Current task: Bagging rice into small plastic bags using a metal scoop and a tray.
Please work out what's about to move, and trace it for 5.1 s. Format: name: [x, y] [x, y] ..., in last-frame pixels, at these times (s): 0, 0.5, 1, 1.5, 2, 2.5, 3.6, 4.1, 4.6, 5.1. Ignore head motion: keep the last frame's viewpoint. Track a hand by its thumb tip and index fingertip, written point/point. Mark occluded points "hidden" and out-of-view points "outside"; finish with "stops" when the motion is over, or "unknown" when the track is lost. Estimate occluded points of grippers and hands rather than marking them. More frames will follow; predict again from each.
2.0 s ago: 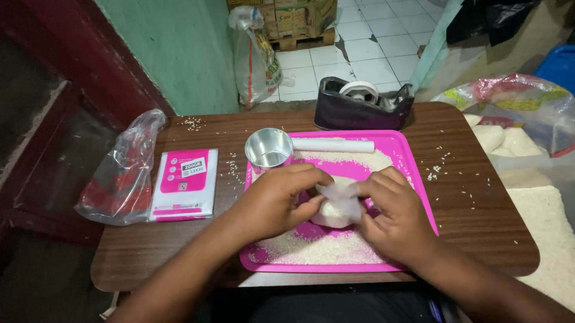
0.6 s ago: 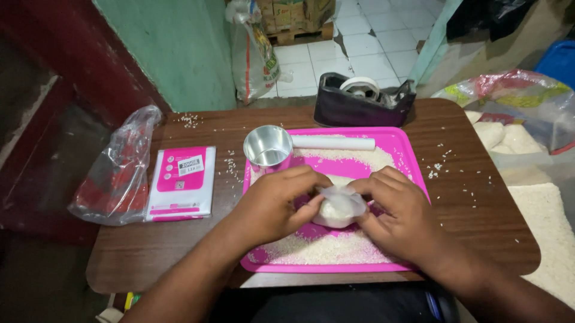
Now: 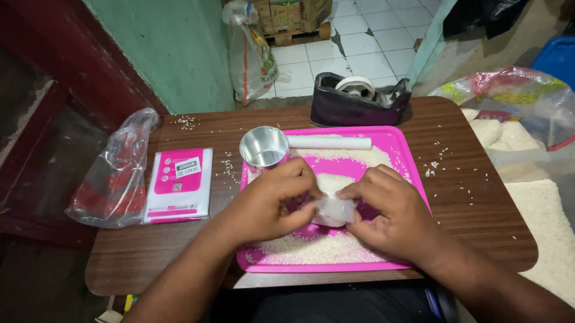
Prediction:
left hand: [319, 206]/[319, 200] [318, 208]/[316, 202] [321, 201]/[325, 197] [318, 217]/[319, 202] [319, 208]/[321, 201] [320, 203]/[325, 196] [330, 215]/[330, 195] [329, 210]/[327, 190] [330, 209]/[327, 189] [323, 204]/[336, 190]
right hand: [347, 211]/[343, 199] [350, 207]/[348, 201] [349, 201]/[340, 199] [340, 207]/[344, 198] [343, 206]/[342, 203] [348, 202]/[343, 201] [351, 213]/[363, 203] [348, 204]/[355, 205] [351, 204]/[346, 200] [347, 204]/[340, 194]

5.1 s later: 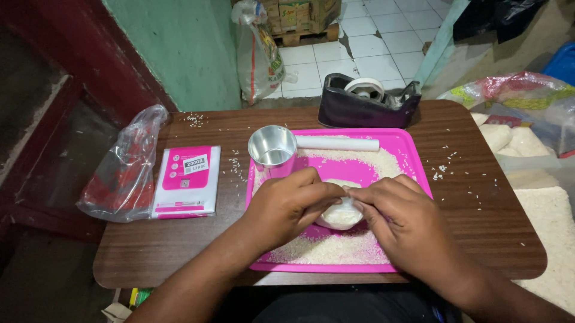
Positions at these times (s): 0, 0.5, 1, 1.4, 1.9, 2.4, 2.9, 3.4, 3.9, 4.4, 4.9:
left hand: [331, 204]/[344, 190] [336, 205]/[334, 184] [338, 204]/[335, 194] [335, 200]/[344, 191] [325, 208]/[332, 198] [331, 215]/[323, 205] [325, 205]/[320, 205] [327, 210]/[327, 199] [318, 210]/[322, 208] [325, 212]/[329, 202] [332, 213]/[333, 192]
right hand: [356, 205]/[349, 194] [355, 206]/[348, 185] [355, 202]/[353, 185] [349, 205]/[349, 196] [351, 209]/[347, 200] [352, 211]/[345, 204] [355, 224]/[354, 212] [348, 211]/[353, 204] [352, 209]/[350, 198] [354, 209]/[352, 200] [357, 207]/[357, 201]

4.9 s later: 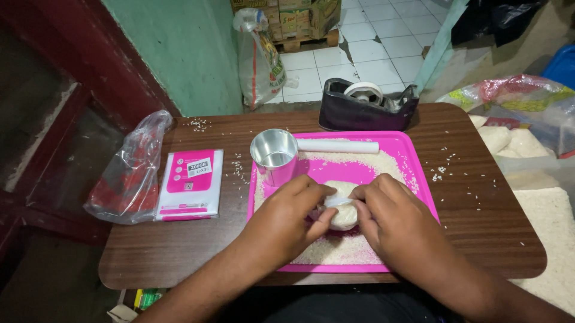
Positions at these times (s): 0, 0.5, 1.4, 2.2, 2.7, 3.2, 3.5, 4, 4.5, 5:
left hand: [333, 213]/[333, 193] [324, 211]/[323, 205] [330, 203]/[337, 182] [327, 210]/[332, 194] [324, 202]/[326, 192] [323, 199]/[321, 200] [323, 192]/[320, 197] [327, 185]/[324, 187] [327, 185]/[325, 184] [329, 180]/[332, 182]
right hand: [357, 207]/[356, 201] [356, 208]/[354, 204] [361, 199]/[353, 183] [357, 209]/[350, 197] [357, 201]/[354, 196] [355, 200]/[360, 198] [356, 200]/[360, 201] [354, 202]/[362, 206] [354, 206]/[363, 212] [349, 205]/[351, 218]

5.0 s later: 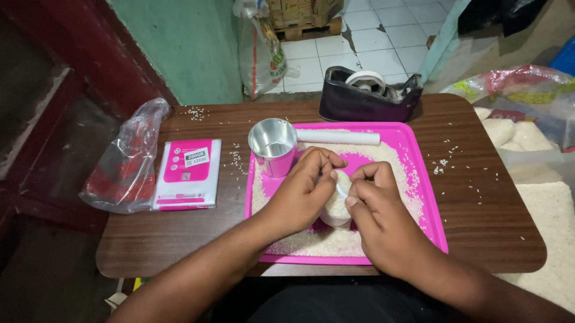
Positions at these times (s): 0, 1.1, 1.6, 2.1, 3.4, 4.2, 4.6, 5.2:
left hand: [331, 173]/[334, 175] [324, 165]/[321, 151] [336, 207]/[326, 182] [338, 207]/[327, 185] [342, 201]/[340, 175] stops
right hand: [351, 198]/[352, 212] [343, 205]/[330, 182] [342, 206]/[326, 179] [337, 208]/[326, 175] [432, 72]/[407, 81] [424, 61]/[418, 79] [433, 73]/[428, 81] [440, 90]/[443, 102]

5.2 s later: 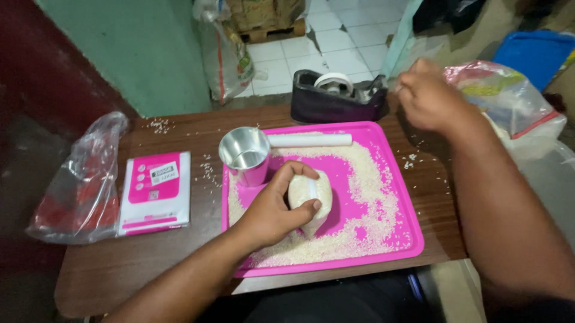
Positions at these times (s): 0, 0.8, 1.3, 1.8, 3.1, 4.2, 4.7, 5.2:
right hand: [401, 89]/[405, 100] [310, 194]/[321, 204] [307, 198]/[327, 198] [313, 191]/[347, 192] [369, 69]/[381, 85] [392, 84]/[397, 84] [308, 176]/[320, 178] [306, 179]/[317, 174]

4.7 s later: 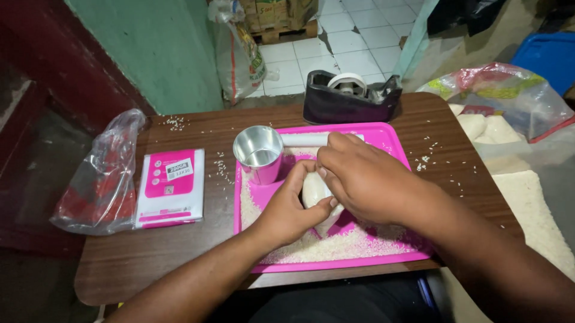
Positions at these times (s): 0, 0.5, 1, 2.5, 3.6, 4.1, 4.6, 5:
small clear plastic bag of rice: [320, 198] [320, 200] [324, 200] [325, 192] [326, 146] [337, 154] [335, 166] [334, 166]
left hand: [333, 202]/[325, 175] [329, 203]/[326, 178] [333, 205]/[328, 175] [347, 218]/[331, 157] [319, 139]/[307, 111] [321, 140]/[317, 115] [312, 149]/[313, 123] [318, 152]/[317, 124]
right hand: [322, 173]/[334, 176] [320, 176]/[331, 172] [323, 175]/[355, 184] [367, 159]/[346, 129] [392, 118]/[359, 110] [419, 121]/[359, 143] [395, 133]/[344, 141] [390, 133]/[342, 143]

